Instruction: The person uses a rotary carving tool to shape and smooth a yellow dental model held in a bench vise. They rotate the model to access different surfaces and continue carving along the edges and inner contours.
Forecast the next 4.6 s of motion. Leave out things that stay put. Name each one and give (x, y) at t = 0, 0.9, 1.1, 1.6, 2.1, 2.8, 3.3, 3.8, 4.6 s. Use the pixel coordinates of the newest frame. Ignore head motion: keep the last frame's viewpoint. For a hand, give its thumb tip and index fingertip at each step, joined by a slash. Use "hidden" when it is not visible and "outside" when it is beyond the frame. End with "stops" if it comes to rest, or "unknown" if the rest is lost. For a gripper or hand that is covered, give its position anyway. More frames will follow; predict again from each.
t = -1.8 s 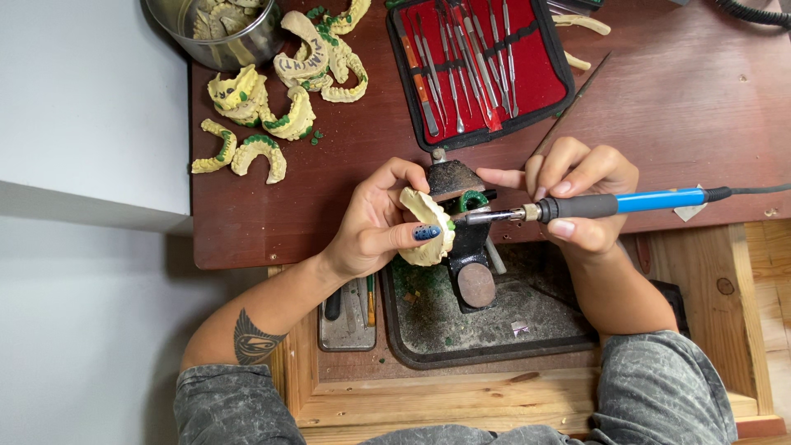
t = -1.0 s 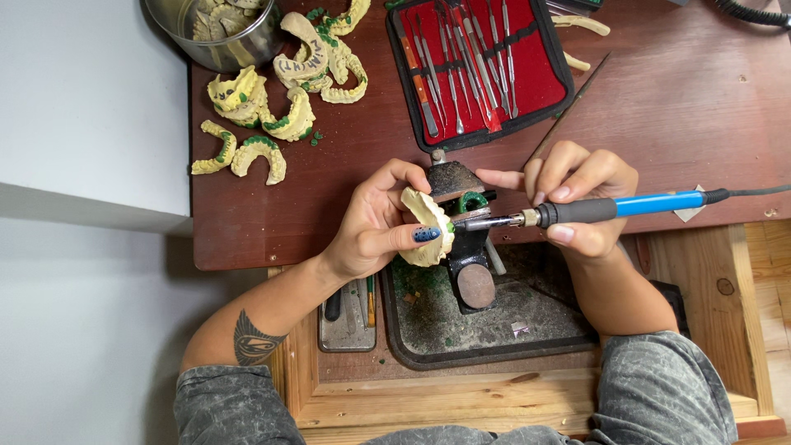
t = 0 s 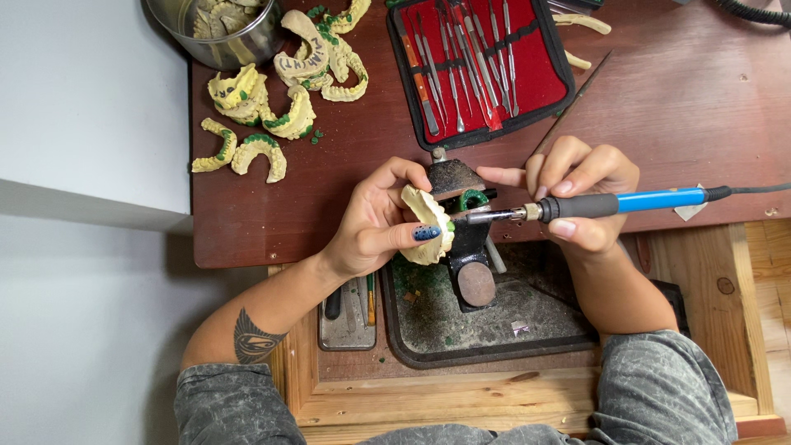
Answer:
blue-handled soldering iron: (617, 204) (637, 166) (638, 166) (639, 164) (636, 164) (638, 163) (636, 195) (623, 210) (621, 210)
left hand: (427, 227)/(422, 184) (426, 239)/(434, 174) (428, 240)/(436, 175) (430, 254)/(431, 200) (436, 257)/(435, 204) (432, 263)/(434, 213) (431, 254)/(425, 207) (432, 248)/(429, 200) (433, 250)/(431, 201)
right hand: (552, 232)/(566, 195) (574, 180)/(581, 159) (575, 179)/(583, 158) (573, 177)/(584, 156) (572, 179)/(584, 154) (575, 176)/(587, 154) (573, 227)/(578, 190) (556, 245)/(570, 207) (554, 247)/(568, 207)

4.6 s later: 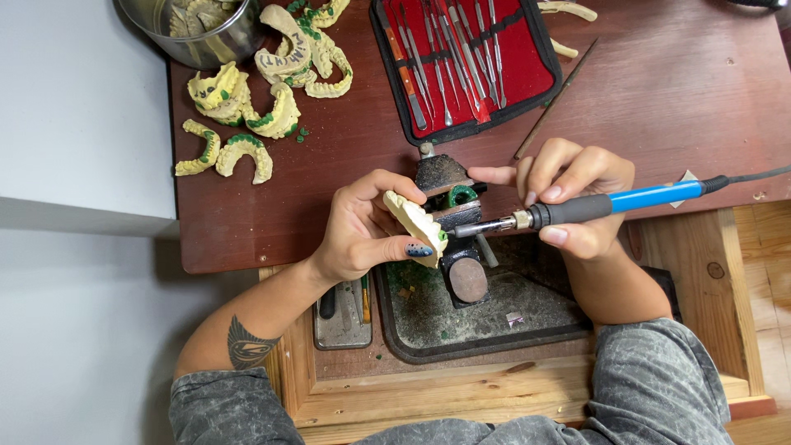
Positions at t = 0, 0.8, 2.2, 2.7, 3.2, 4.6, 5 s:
pale yellow dental cast with green wax spots: (418, 226) (418, 227) (418, 228) (418, 227) (419, 227) (410, 224) (388, 203)
blue-handled soldering iron: (609, 203) (611, 204) (612, 203) (609, 202) (609, 203) (642, 142) (636, 131)
left hand: (423, 248)/(419, 198) (423, 248)/(419, 199) (422, 248)/(420, 200) (423, 250)/(419, 201) (421, 248)/(419, 200) (399, 230)/(421, 154) (377, 199)/(388, 164)
right hand: (544, 243)/(556, 202) (544, 243)/(558, 204) (547, 240)/(559, 202) (544, 239)/(558, 200) (544, 240)/(557, 200) (585, 147)/(597, 120) (581, 133)/(598, 105)

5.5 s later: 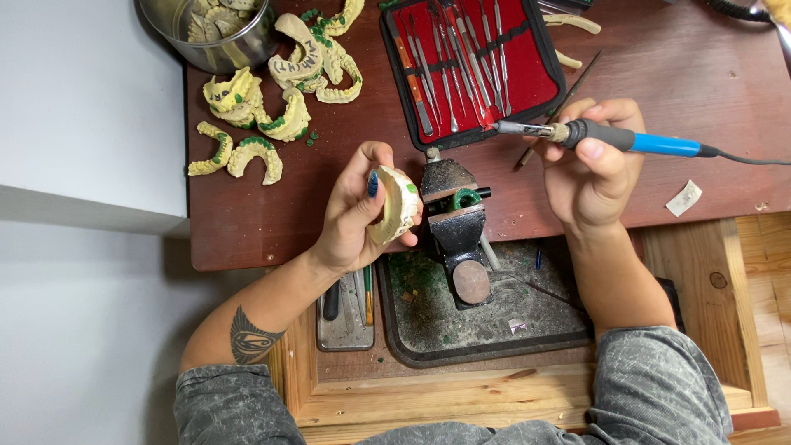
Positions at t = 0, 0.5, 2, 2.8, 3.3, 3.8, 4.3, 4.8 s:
pale yellow dental cast with green wax spots: (398, 204) (396, 202) (390, 230) (388, 262) (418, 275) (423, 263) (413, 241) (409, 236)
blue-handled soldering iron: (633, 142) (633, 143) (623, 155) (621, 157) (624, 155) (630, 175) (610, 208) (604, 214)
left hand: (385, 191)/(387, 169) (384, 187)/(393, 165) (380, 255)/(386, 181) (405, 311)/(400, 239) (422, 318)/(433, 249) (413, 331)/(437, 229) (379, 259)/(436, 218) (366, 238)/(439, 211)
right hand: (582, 144)/(594, 120) (585, 147)/(594, 123) (569, 175)/(579, 148) (564, 173)/(576, 150) (566, 172)/(578, 149) (578, 197)/(590, 162) (549, 242)/(566, 203) (538, 248)/(560, 210)

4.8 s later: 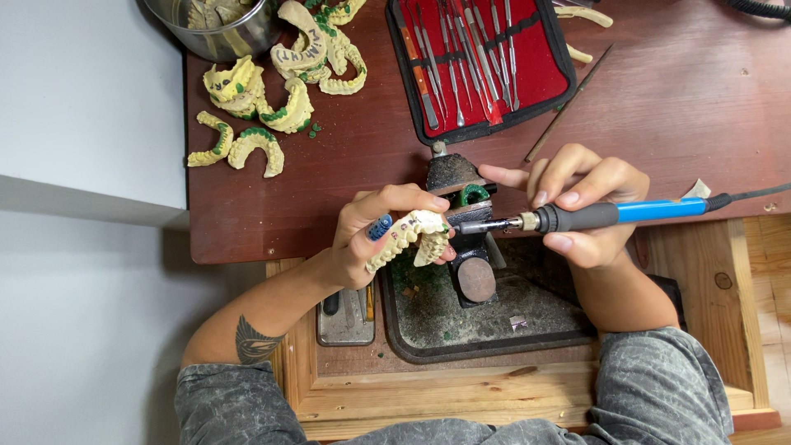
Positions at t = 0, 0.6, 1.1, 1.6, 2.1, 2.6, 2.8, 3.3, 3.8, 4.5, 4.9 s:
pale yellow dental cast with green wax spots: (415, 232) (415, 233) (417, 232) (416, 233) (415, 232) (415, 234) (414, 233) (408, 210) (426, 219) (432, 220) (431, 225)
blue-handled soldering iron: (617, 213) (615, 213) (615, 211) (615, 212) (616, 213) (616, 212) (616, 213) (651, 157) (640, 154) stops
left hand: (371, 234)/(446, 207) (370, 233)/(445, 207) (374, 234)/(447, 210) (374, 234)/(447, 210) (372, 232)/(445, 208) (372, 232)/(445, 208) (374, 232)/(446, 210) (345, 202)/(416, 182) (364, 272)/(432, 182) (384, 285)/(432, 193) (424, 235)/(433, 199)
right hand: (547, 246)/(571, 208) (545, 245)/(569, 207) (546, 243)/(571, 205) (547, 245)/(572, 206) (547, 246)/(574, 207) (548, 245)/(575, 206) (548, 244)/(573, 205) (593, 170)/(600, 148) (578, 167)/(588, 147) stops

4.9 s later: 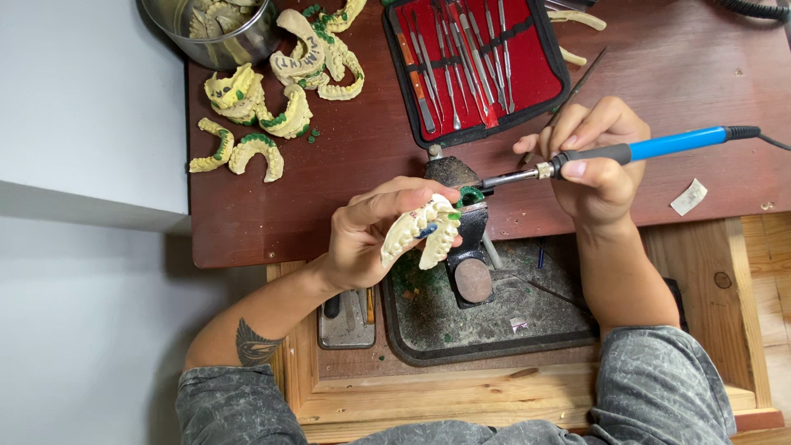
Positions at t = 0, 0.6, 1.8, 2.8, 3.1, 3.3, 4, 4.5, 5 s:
pale yellow dental cast with green wax spots: (425, 225) (436, 235) (450, 241) (451, 241) (450, 241) (450, 241) (450, 241) (449, 242) (443, 237)
blue-handled soldering iron: (629, 152) (631, 151) (616, 194) (612, 200) (612, 199) (612, 200) (616, 200) (614, 202) (637, 183)
left hand: (419, 235)/(426, 200) (426, 233)/(429, 206) (433, 246)/(426, 216) (432, 247)/(425, 217) (435, 247)/(425, 217) (435, 247)/(425, 217) (435, 248)/(425, 218) (433, 247)/(425, 217) (426, 242)/(426, 205)
right hand: (567, 164)/(578, 145) (569, 163)/(579, 146) (554, 216)/(570, 186) (549, 219)/(567, 193) (548, 220)/(567, 193) (548, 219)/(569, 193) (552, 219)/(571, 193) (551, 221)/(570, 194) (576, 199)/(592, 172)

